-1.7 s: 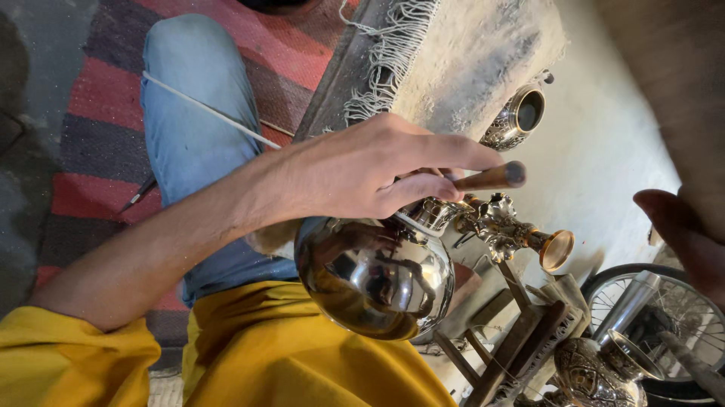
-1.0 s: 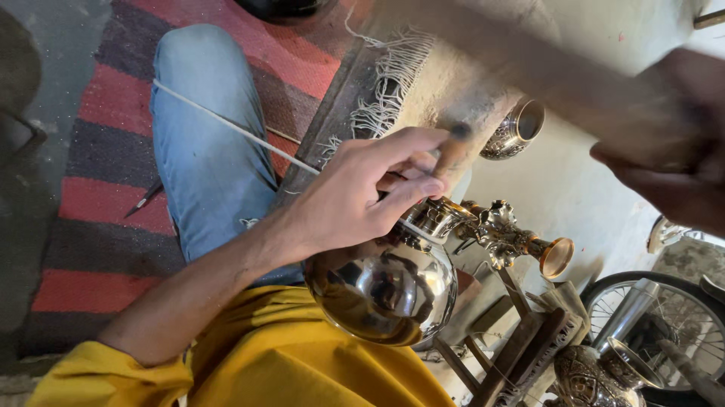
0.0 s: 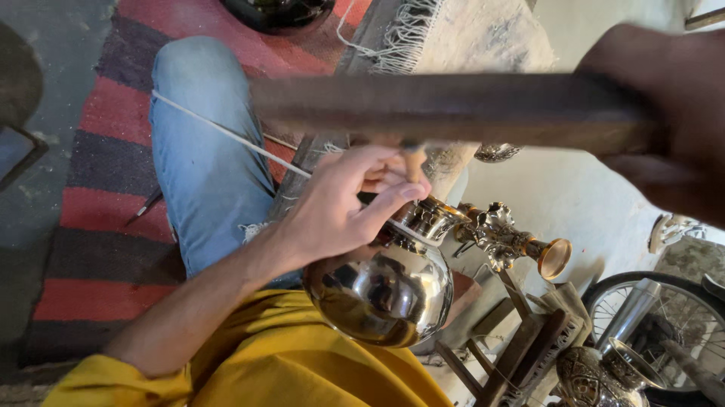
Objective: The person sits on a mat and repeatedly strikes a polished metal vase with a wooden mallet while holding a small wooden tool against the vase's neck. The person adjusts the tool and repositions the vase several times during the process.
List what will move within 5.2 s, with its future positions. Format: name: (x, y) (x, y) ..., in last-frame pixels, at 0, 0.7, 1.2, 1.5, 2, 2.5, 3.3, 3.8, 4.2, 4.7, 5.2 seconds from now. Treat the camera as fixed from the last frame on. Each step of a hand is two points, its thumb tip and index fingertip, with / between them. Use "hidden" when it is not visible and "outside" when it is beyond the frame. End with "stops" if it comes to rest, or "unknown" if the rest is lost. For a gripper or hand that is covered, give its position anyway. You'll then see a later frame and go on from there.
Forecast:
dark wooden mallet stick: (476, 111) (612, 91) (602, 75) (483, 93) (453, 42) (371, 23) (606, 163) (519, 244) (553, 229) (548, 266) (536, 245)
small wooden-handled chisel: (413, 167) (445, 187) (434, 174) (413, 153) (390, 146) (382, 148) (474, 184) (527, 246) (524, 244) (516, 259) (521, 251)
left hand: (415, 192)/(423, 170) (440, 205)/(480, 176) (427, 190)/(453, 156) (409, 177)/(425, 135) (396, 170)/(393, 145) (392, 175)/(386, 149) (471, 212)/(487, 167) (501, 253)/(543, 235) (495, 250)/(519, 238) (481, 253)/(525, 249) (497, 249)/(546, 243)
right hand: (566, 140)/(574, 107) (603, 208)/(617, 184) (574, 180)/(601, 136) (577, 137)/(588, 91) (538, 108)/(546, 52) (538, 109)/(544, 73) (524, 214)/(545, 209) (463, 246)/(468, 245) (499, 243)/(512, 243) (481, 259)/(487, 266) (464, 259)/(472, 259)

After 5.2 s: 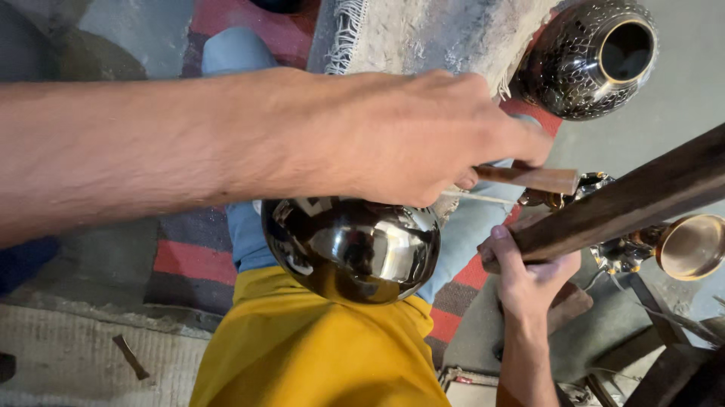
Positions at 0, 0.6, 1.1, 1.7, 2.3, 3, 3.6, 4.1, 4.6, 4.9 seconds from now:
dark wooden mallet stick: (617, 203) (638, 233) (630, 124) (570, 53) (649, 144) (642, 239) (654, 239) (593, 63) (709, 3) outside
small wooden-handled chisel: (515, 177) (515, 195) (506, 159) (455, 122) (498, 175) (491, 174) (500, 179) (445, 114) (420, 87) (440, 101)
left hand: (478, 177)/(559, 160) (452, 181)/(523, 188) (463, 168)/(531, 145) (441, 155)/(457, 95) (435, 172)/(502, 163) (453, 175)/(522, 165) (448, 179)/(501, 168) (422, 138)/(456, 85) (411, 129)/(421, 61) (411, 138)/(447, 88)
right hand: (499, 227)/(511, 227) (519, 219)/(534, 222) (574, 195)/(589, 198) (587, 94)/(587, 88) (565, 200)/(586, 193) (522, 242)/(546, 239) (551, 215)/(572, 221) (628, 146)/(651, 159) (589, 87)/(622, 76) (597, 115)/(636, 91)

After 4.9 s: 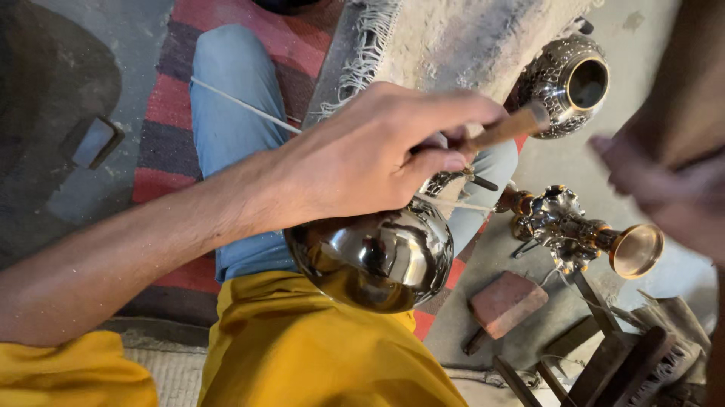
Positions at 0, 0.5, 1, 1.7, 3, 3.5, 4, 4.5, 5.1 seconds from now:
dark wooden mallet stick: (685, 85) (618, 209) (655, 221) (658, 188) (566, 83) (713, 298) (715, 248) (710, 173) outside
small wooden-handled chisel: (493, 135) (509, 205) (506, 176) (504, 173) (470, 134) (476, 201) (482, 157) (470, 148) (409, 85)
left hand: (462, 163)/(501, 125) (455, 211)/(511, 197) (468, 188)/(519, 170) (449, 184)/(501, 164) (443, 167)/(484, 123) (427, 203)/(487, 187) (440, 178)/(502, 157) (424, 170)/(480, 144) (401, 125)/(424, 55)
right hand: (584, 144)/(614, 128) (553, 232)/(558, 236) (538, 235)/(546, 233) (593, 203)/(613, 201) (620, 170)/(653, 165) (584, 246)/(594, 244) (615, 219)/(631, 221) (621, 201)/(653, 209) (612, 81)/(661, 66)

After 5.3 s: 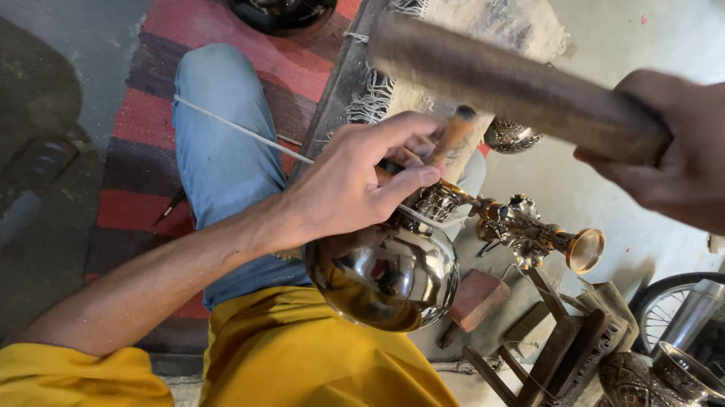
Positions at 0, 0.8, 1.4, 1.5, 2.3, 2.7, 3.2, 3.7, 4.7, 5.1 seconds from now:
dark wooden mallet stick: (521, 90) (574, 241) (635, 66) (679, 43) (500, 56) (535, 254) (512, 204) (534, 240) (581, 202) (585, 145)
small wooden-handled chisel: (447, 147) (470, 221) (414, 140) (415, 139) (358, 116) (301, 139) (513, 176) (548, 231) (554, 220) (531, 198)
smooth polished round metal vase: (385, 262) (385, 262) (385, 262) (385, 262) (385, 262) (396, 253) (379, 260) (385, 277) stops
left hand: (433, 178)/(452, 130) (442, 228)/(490, 215) (412, 166)/(420, 116) (412, 163)/(419, 116) (380, 138)/(364, 98) (321, 137)/(286, 100) (503, 206)/(518, 153) (511, 225)/(559, 224) (525, 232)/(559, 216) (519, 217)/(542, 188)
right hand: (592, 162)/(621, 137) (575, 263)/(591, 268) (595, 163)/(613, 152) (595, 114)/(615, 122) (566, 163)/(598, 127) (483, 334)/(482, 285) (453, 245)/(455, 234) (466, 239)/(470, 239) (534, 219)/(542, 215) (529, 155)/(541, 163)

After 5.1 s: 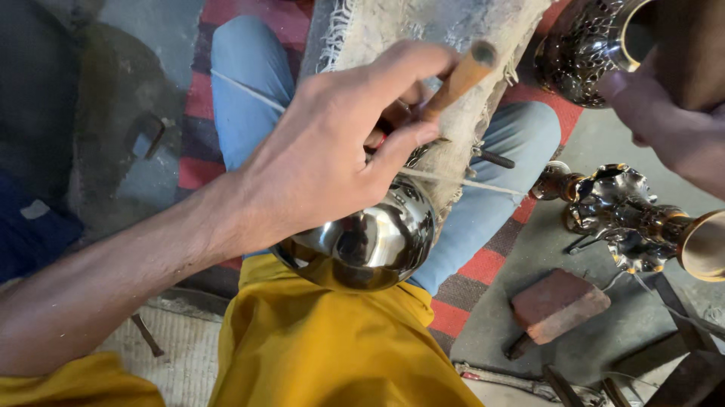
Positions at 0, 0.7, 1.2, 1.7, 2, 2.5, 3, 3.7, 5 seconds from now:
dark wooden mallet stick: (691, 51) (628, 120) (608, 195) (639, 211) (648, 195) (713, 108) (612, 30) (647, 205) (693, 91)
small wooden-handled chisel: (447, 93) (504, 154) (507, 172) (507, 172) (502, 168) (451, 101) (426, 89) (477, 182) (441, 114)
left hand: (441, 129)/(455, 72) (448, 166)/(508, 146) (463, 175)/(553, 166) (440, 155)/(515, 167) (424, 152)/(500, 160) (420, 135)/(464, 76) (413, 123)/(436, 44) (434, 165)/(493, 171) (399, 123)/(451, 102)
right hand: (587, 81)/(612, 93) (560, 192)/(579, 179) (507, 211)/(529, 212) (521, 202)/(536, 204) (541, 186)/(566, 177) (633, 128)/(649, 138) (605, 97)/(615, 101) (543, 200)/(565, 199) (640, 186)/(658, 165)

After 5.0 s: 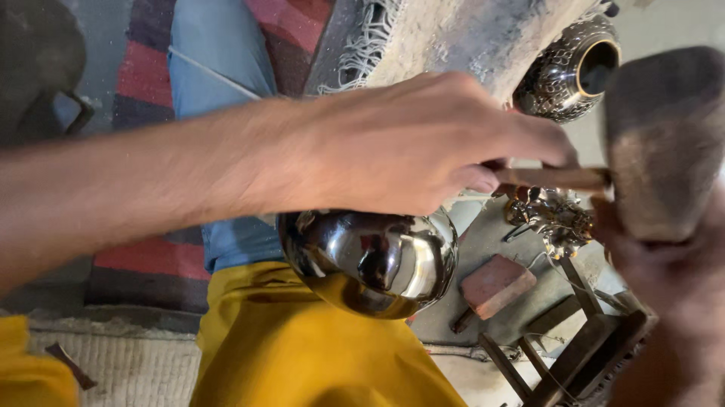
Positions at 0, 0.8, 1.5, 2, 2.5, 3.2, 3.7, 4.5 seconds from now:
dark wooden mallet stick: (663, 147) (608, 64) (678, 240) (657, 256) (705, 281) outside outside (699, 170)
small wooden-handled chisel: (542, 177) (507, 124) (539, 215) (550, 198) (551, 218) (532, 182) (482, 96) (515, 178)
left hand: (490, 176)/(554, 169) (485, 154)/(529, 91) (488, 205)/(565, 212) (499, 190)/(578, 199) (498, 199)/(578, 210) (475, 157)/(557, 174) (457, 144)/(495, 71) (473, 186)/(569, 174)
right hand: (619, 215)/(631, 200) (638, 148)/(669, 125) (575, 233)/(587, 230) (538, 246)/(562, 234) (645, 253)/(666, 254) (652, 227)/(667, 233) (609, 114)/(654, 111) (610, 218)/(652, 213)

